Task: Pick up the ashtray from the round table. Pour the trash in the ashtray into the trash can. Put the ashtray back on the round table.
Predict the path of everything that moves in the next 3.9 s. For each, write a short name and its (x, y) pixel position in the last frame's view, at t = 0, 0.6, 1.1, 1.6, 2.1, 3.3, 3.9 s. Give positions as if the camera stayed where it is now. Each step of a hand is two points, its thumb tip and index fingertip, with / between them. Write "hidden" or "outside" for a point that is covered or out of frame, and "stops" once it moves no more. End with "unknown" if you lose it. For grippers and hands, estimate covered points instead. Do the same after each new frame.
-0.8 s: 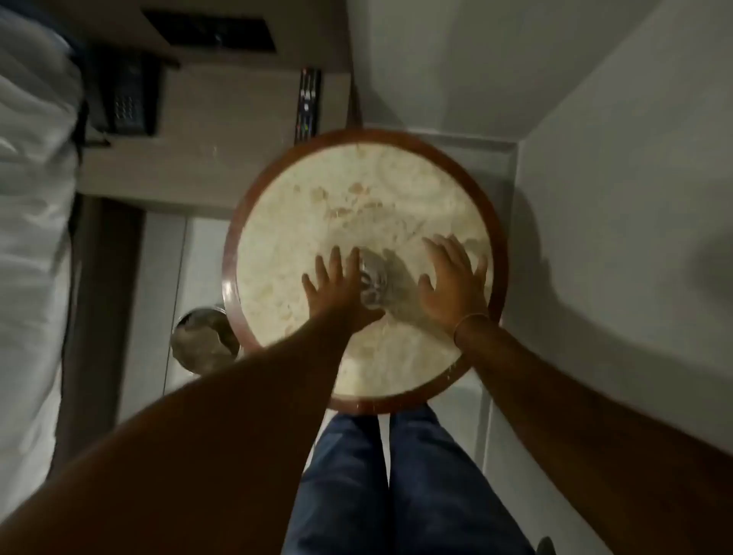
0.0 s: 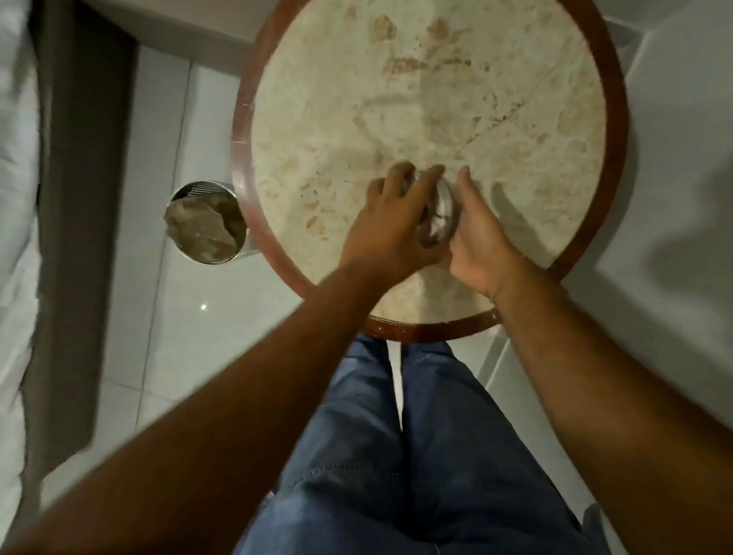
steel ashtray lid with center hole: (428, 207) (221, 314) (200, 364) (170, 391) (170, 375) (387, 221) (432, 166)
steel ashtray bowl: (434, 211) (262, 249) (125, 236) (146, 238) (104, 254) (396, 224) (435, 170)
left hand: (447, 249)/(431, 170) (267, 319)/(192, 262) (232, 366)/(175, 344) (193, 377)/(144, 370) (194, 363)/(147, 358) (428, 256)/(393, 168) (448, 205)/(440, 131)
right hand: (454, 174)/(407, 190) (241, 204)/(243, 232) (116, 256)/(106, 207) (138, 259)/(121, 213) (108, 276)/(86, 229) (409, 174)/(374, 206) (515, 180)/(510, 175)

